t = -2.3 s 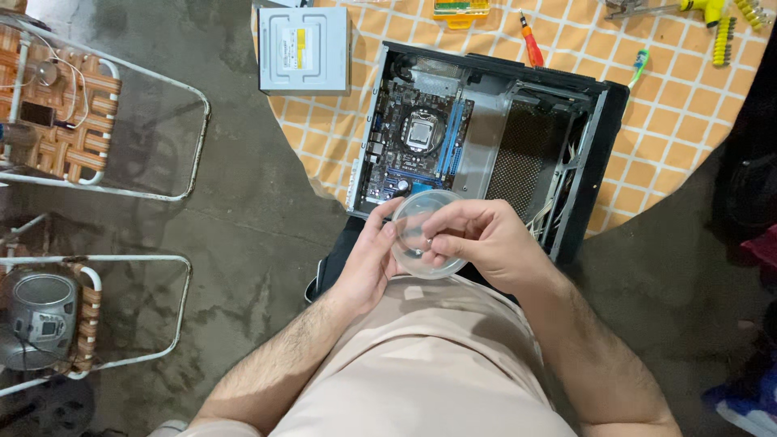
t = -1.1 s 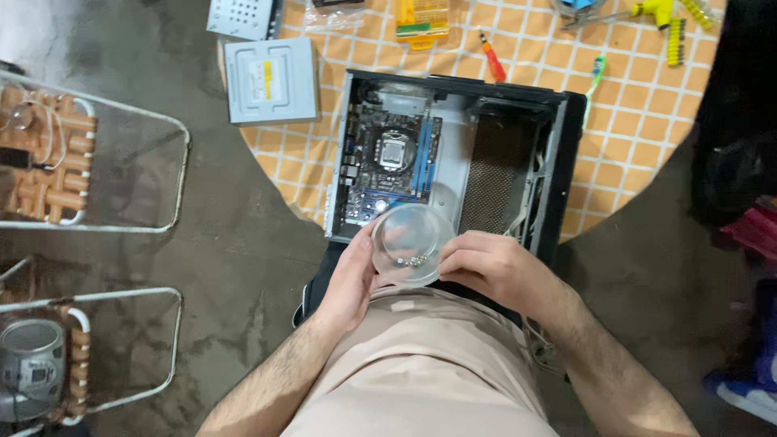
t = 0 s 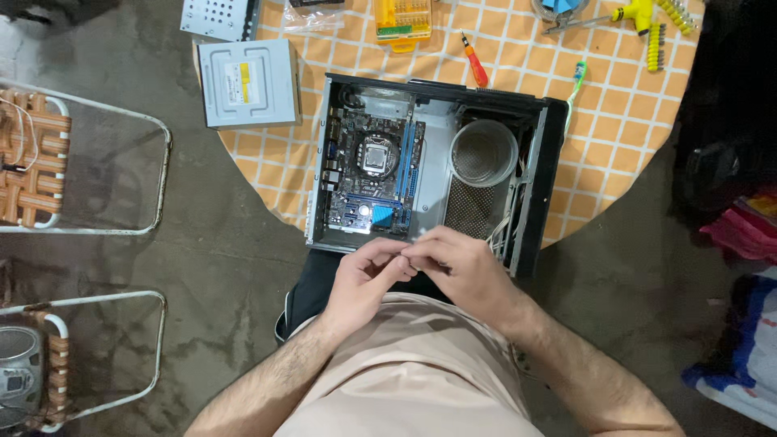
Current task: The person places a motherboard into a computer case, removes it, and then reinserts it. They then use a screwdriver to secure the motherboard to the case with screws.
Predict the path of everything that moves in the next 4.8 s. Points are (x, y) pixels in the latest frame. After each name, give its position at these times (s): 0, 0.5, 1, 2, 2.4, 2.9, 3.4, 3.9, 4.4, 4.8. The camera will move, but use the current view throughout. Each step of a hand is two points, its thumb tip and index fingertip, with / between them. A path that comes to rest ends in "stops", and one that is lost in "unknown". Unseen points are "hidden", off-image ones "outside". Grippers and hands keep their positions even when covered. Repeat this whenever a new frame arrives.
left hand: (404, 262)/(413, 250) (405, 274)/(407, 268) (393, 277)/(398, 275) (356, 213)/(366, 209) (377, 224)/(382, 224) stops
right hand: (410, 257)/(404, 262) (402, 272)/(407, 283) (386, 274)/(387, 278) (359, 170)/(359, 170) (359, 120)/(360, 115) (358, 119)/(363, 117) (360, 125)/(364, 122) (356, 117)/(360, 115) (363, 123)/(363, 122) (364, 129)/(359, 125)

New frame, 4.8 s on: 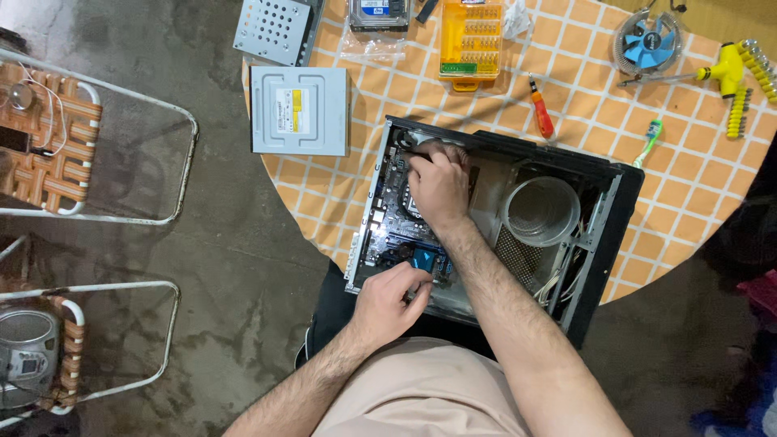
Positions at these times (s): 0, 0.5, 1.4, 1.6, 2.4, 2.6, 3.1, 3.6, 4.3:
red and orange screwdriver: (540, 110) (540, 110) (556, 84) (545, 134) hidden hidden hidden hidden hidden
left hand: (425, 282)/(431, 281) (425, 281)/(432, 281) (431, 287)/(430, 280) (437, 284)/(434, 278) (451, 266)/(450, 263) (452, 271)/(446, 261) (451, 271)/(449, 257) (451, 271)/(455, 264) (451, 264)/(453, 264)
right hand: (413, 167)/(408, 162) (419, 166)/(413, 157) (561, 103)/(565, 99) (559, 131)/(562, 118) (494, 178)/(492, 183) (495, 177)/(495, 184) (496, 179)/(498, 186) stops

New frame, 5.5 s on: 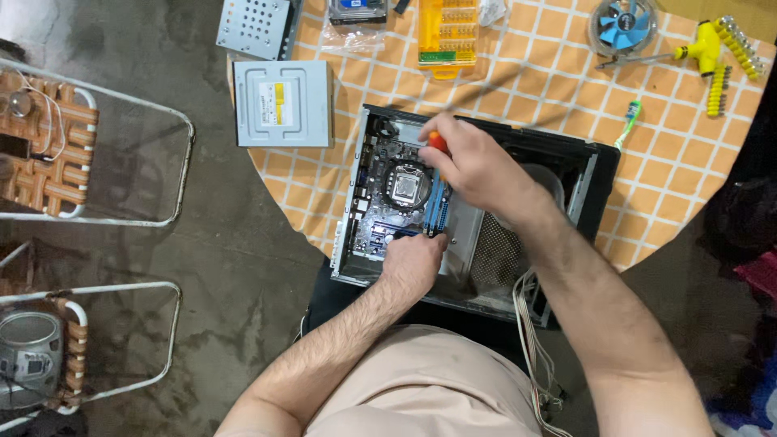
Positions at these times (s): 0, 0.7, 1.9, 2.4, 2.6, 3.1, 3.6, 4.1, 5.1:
red and orange screwdriver: (436, 142) (416, 129) (383, 128) (387, 124) (398, 131) (393, 141) (396, 141) (429, 163) hidden
left hand: (435, 251)/(439, 251) (433, 252)/(442, 245) (433, 252)/(442, 243) (431, 254)/(441, 247) (434, 254)/(441, 247) (437, 253)/(443, 246) (437, 242)/(442, 239) (381, 136)/(389, 109) (377, 159)/(372, 132)
right hand: (421, 153)/(422, 153) (403, 131)/(410, 124) (377, 121)/(379, 124) (381, 120)/(387, 124) (389, 125)/(396, 129) (390, 141)/(396, 144) (395, 139)/(403, 143) (433, 143)/(427, 138) (393, 144)/(403, 147)

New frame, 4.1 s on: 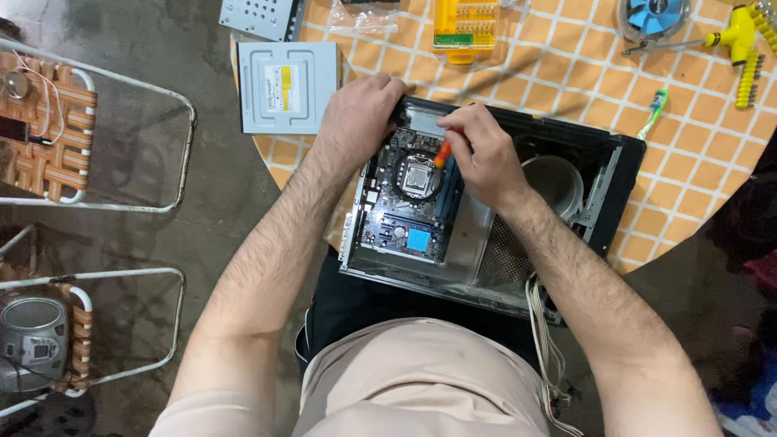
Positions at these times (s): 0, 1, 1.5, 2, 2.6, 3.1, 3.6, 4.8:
red and orange screwdriver: (443, 153) hidden hidden (436, 139) (421, 128) (409, 130) (405, 134) (405, 136)
left hand: (391, 123)/(400, 94) (386, 147)/(381, 119) (379, 142)/(381, 109) (381, 161)/(356, 120) (430, 205)/(415, 170) (428, 203)/(414, 173) stops
right hand: (448, 132)/(442, 126) (402, 131)/(413, 135) (414, 128)/(414, 134) (424, 150)/(421, 136) (412, 128)/(420, 122) (407, 131)/(413, 131) (407, 124)/(409, 127) (413, 140)/(405, 135)

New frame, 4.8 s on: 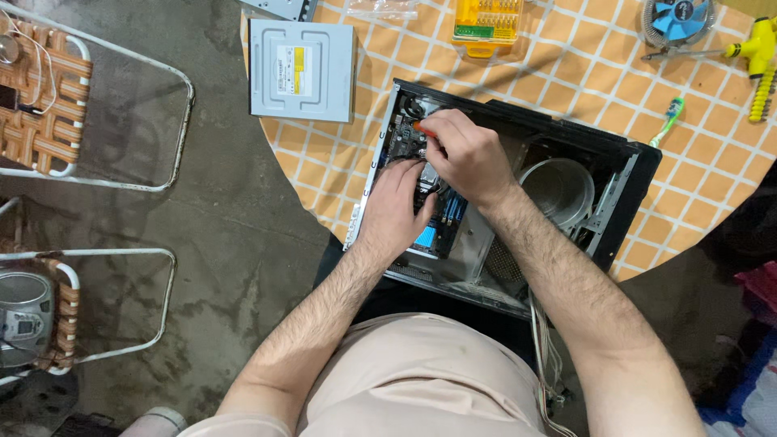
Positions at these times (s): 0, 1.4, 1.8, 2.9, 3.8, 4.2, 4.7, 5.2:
red and orange screwdriver: (420, 126) (428, 126) (477, 152) (517, 242) (514, 265) (513, 258) (512, 253) (512, 243)
small silver screw: hidden hidden (415, 179) (446, 236) (449, 245) (445, 239) stops
left hand: (433, 194)/(423, 164) (432, 193)/(423, 164) (422, 192)/(415, 181) (443, 238)/(439, 225) (447, 254)/(446, 243) (444, 246)/(443, 233) (445, 246)/(443, 231) (442, 245)/(435, 218)
right hand: (428, 131)/(421, 125) (434, 129)/(424, 121) (478, 156)/(480, 141) (537, 247)/(543, 229) (534, 272)/(546, 263) (524, 268)/(529, 262) (523, 261)/(531, 253) (523, 250)/(530, 236)

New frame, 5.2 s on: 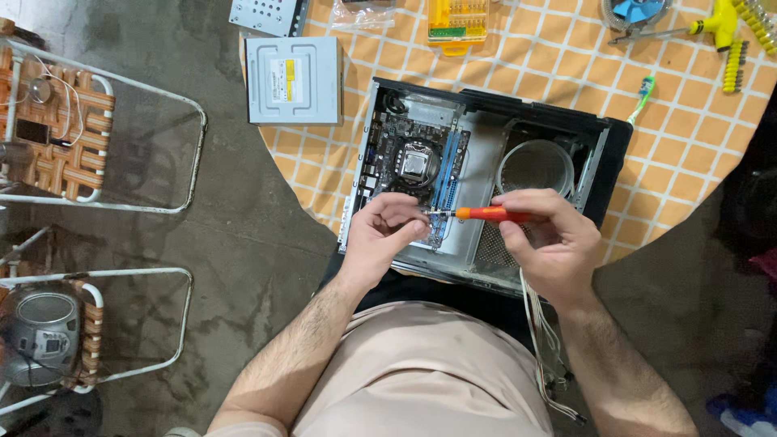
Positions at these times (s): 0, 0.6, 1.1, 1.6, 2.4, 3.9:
red and orange screwdriver: (484, 214) (414, 122) (431, 106) (419, 103) (405, 106) (403, 112)
left hand: (426, 226)/(419, 202) (418, 223)/(419, 215) (478, 197)/(476, 189) (477, 162)/(478, 162) (480, 152)/(475, 160) (472, 161)/(467, 170)
right hand: (496, 219)/(501, 205) (414, 129)/(417, 115) (435, 109)/(442, 98) (421, 104)/(426, 96) (410, 114)/(408, 111) (408, 122)/(407, 118)

